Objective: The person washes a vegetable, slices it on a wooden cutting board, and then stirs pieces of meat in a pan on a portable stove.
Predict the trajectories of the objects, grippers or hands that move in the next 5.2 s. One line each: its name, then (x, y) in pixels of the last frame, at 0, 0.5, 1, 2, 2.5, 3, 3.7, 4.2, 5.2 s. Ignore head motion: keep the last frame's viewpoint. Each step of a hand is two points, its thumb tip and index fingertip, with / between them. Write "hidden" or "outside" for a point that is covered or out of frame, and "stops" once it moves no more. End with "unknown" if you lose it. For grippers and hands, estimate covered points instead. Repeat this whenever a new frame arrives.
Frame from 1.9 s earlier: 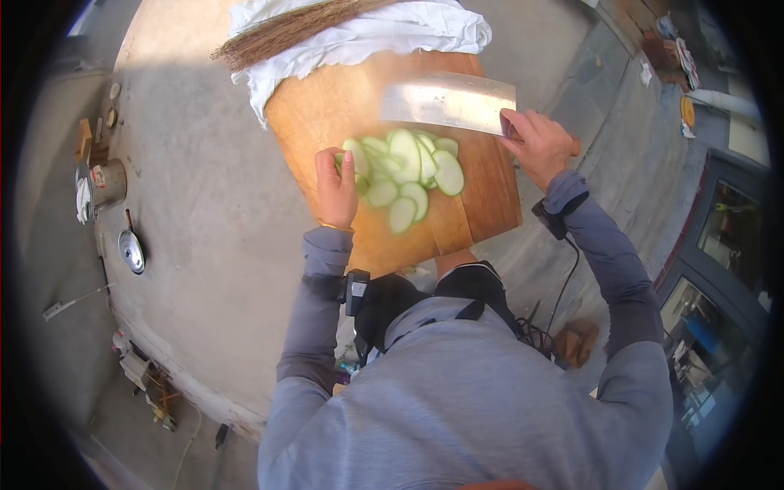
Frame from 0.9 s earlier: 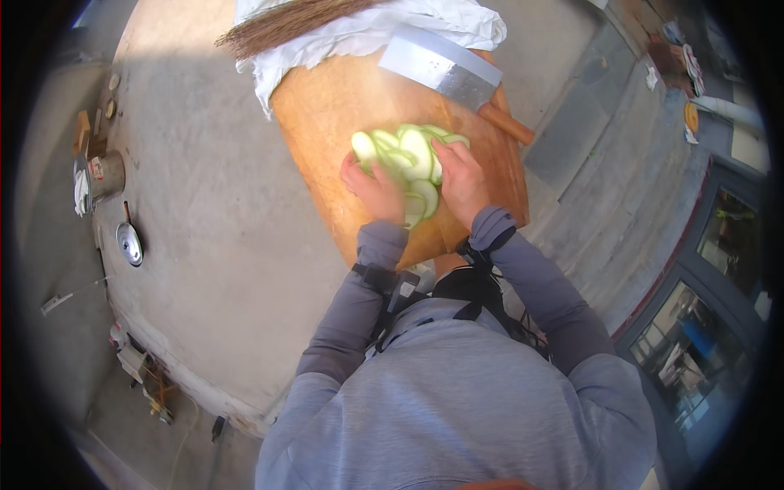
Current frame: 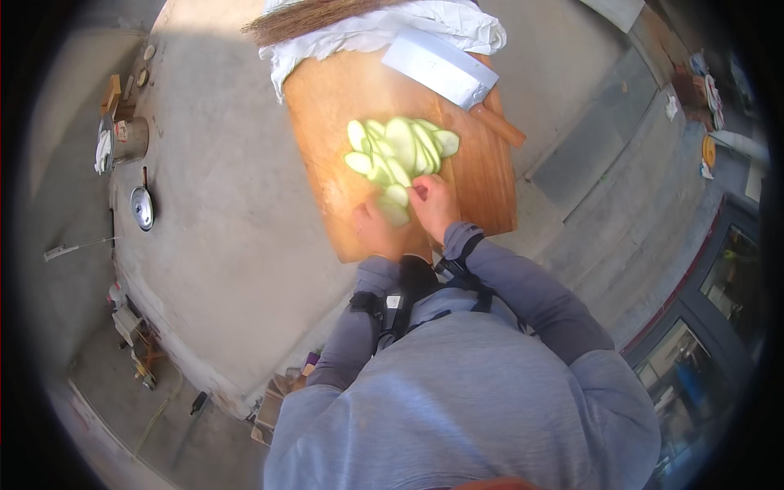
left hand: (411, 214)/(374, 192) (401, 197)/(370, 176) (370, 205)/(328, 197) outside unknown
right hand: (410, 188)/(414, 184) (400, 183)/(407, 179) (598, 98)/(591, 94) outside unknown

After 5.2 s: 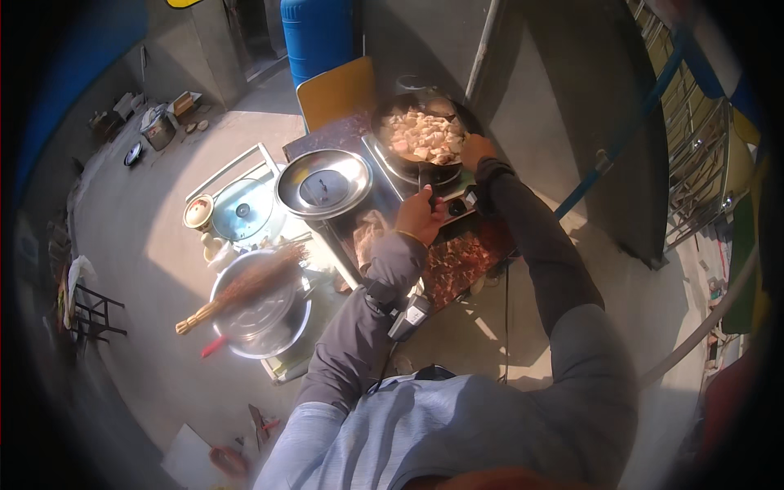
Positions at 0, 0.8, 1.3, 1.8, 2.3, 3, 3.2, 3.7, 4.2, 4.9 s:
long metal ladle: (461, 121) (467, 150) (458, 120) (494, 127) (466, 120) (480, 127) (461, 155) (456, 114) (475, 120) (462, 109)
right hand: (466, 145)/(469, 139) (507, 163)/(503, 156) (477, 150)/(480, 151) (545, 146)/(534, 127) (481, 150)/(483, 144) (515, 157)/(509, 142) (499, 166)/(496, 165) (462, 135)/(464, 130) (524, 152)/(515, 132) (469, 135)/(471, 130)

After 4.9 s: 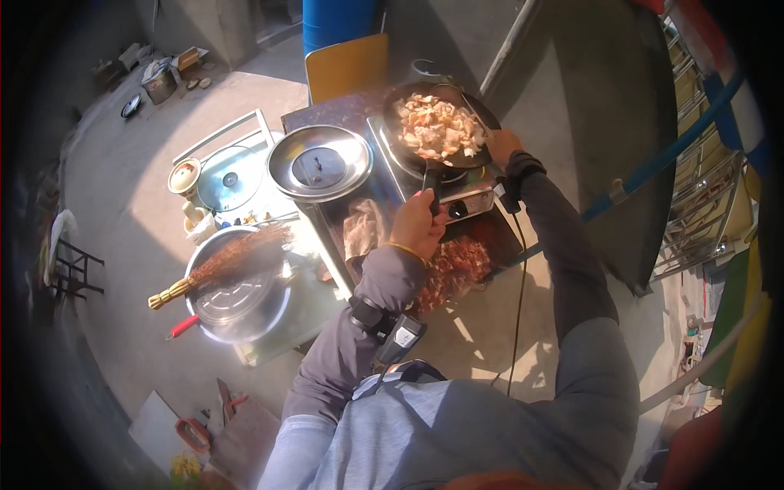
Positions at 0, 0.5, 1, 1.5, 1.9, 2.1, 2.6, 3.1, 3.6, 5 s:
black frying pan: (440, 124) (433, 124) stops
long metal ladle: (472, 108) (476, 112) (492, 142) (466, 140) (453, 113) (433, 130) (505, 150) (477, 108) (456, 134) (502, 120)
pieces of meat: (437, 126) (431, 133) (427, 135) (423, 128) (425, 129) (423, 137) (429, 135) (420, 125) (427, 136) (432, 134)
right hand: (476, 136)/(478, 132) (500, 138)/(502, 128) (520, 183)/(518, 189) (495, 173)/(496, 161) (468, 143)/(468, 138) (475, 162)/(469, 140) (559, 181)/(550, 161) (491, 140)/(493, 134) (497, 172)/(492, 148) (560, 160)/(551, 135)

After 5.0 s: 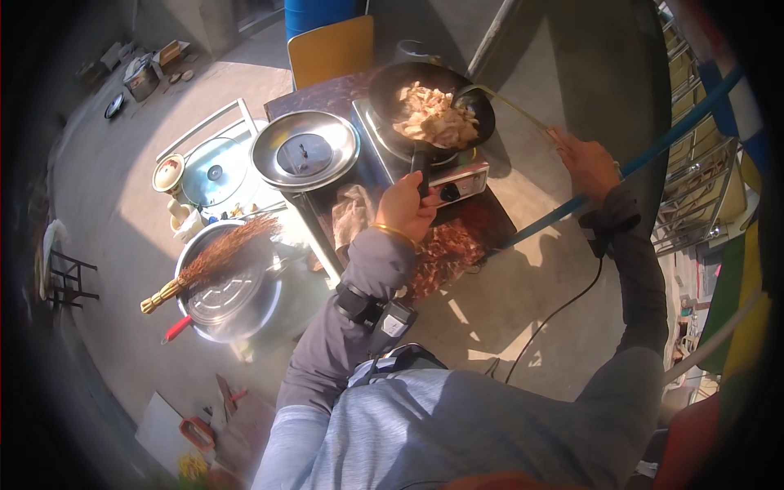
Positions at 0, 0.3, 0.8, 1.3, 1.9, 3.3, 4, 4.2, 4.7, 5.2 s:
long metal ladle: (507, 104) (489, 128) (462, 107) (501, 113) (463, 87) (485, 106) (467, 129) (477, 102) (466, 110) (450, 115)
right hand: (566, 148)/(558, 121) (529, 165)/(526, 147) (471, 133)/(471, 133) (551, 161)/(547, 140) (477, 114)/(476, 106) (509, 141)/(508, 135) (507, 172)/(505, 154) (501, 143)/(502, 127) (495, 138)/(492, 130) (493, 149)/(487, 121)

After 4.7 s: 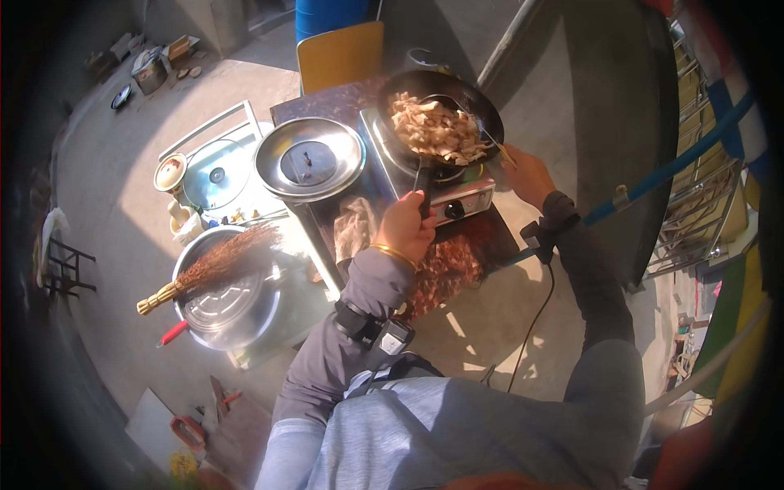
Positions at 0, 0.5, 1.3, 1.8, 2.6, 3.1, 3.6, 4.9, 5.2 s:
long metal ladle: (475, 125) (459, 129) (469, 134) (459, 113) (480, 130) (481, 129) (502, 161) (494, 126) (502, 106)
right hand: (504, 156)/(500, 147) (501, 167)/(496, 138) (498, 173)/(498, 159) (480, 147)/(482, 141) (505, 166)/(506, 145) (492, 156)/(495, 156) (554, 198)/(549, 170) (531, 163)/(525, 145) (521, 147)/(524, 136)

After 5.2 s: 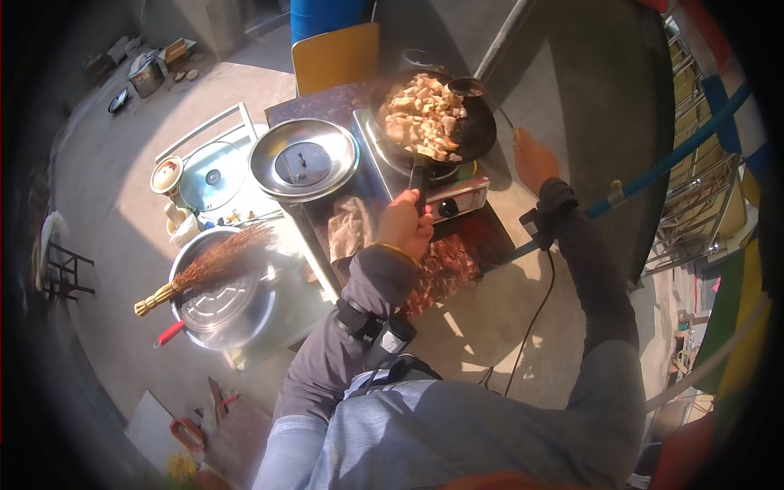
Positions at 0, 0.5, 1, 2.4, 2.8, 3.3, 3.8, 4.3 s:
long metal ladle: (496, 105) (465, 121) (434, 119) (446, 99) (478, 136) (468, 133) (471, 137) (476, 137)
pieces of meat: (423, 116) (421, 120) (424, 130) (431, 123) (445, 125) (433, 126) stops
right hand: (516, 146)/(519, 136) (494, 160)/(496, 149) (470, 152)/(463, 134) (465, 129)/(468, 117) (527, 184)/(518, 153) (501, 165)/(500, 148) (503, 178)/(502, 160) (506, 177)/(504, 158)

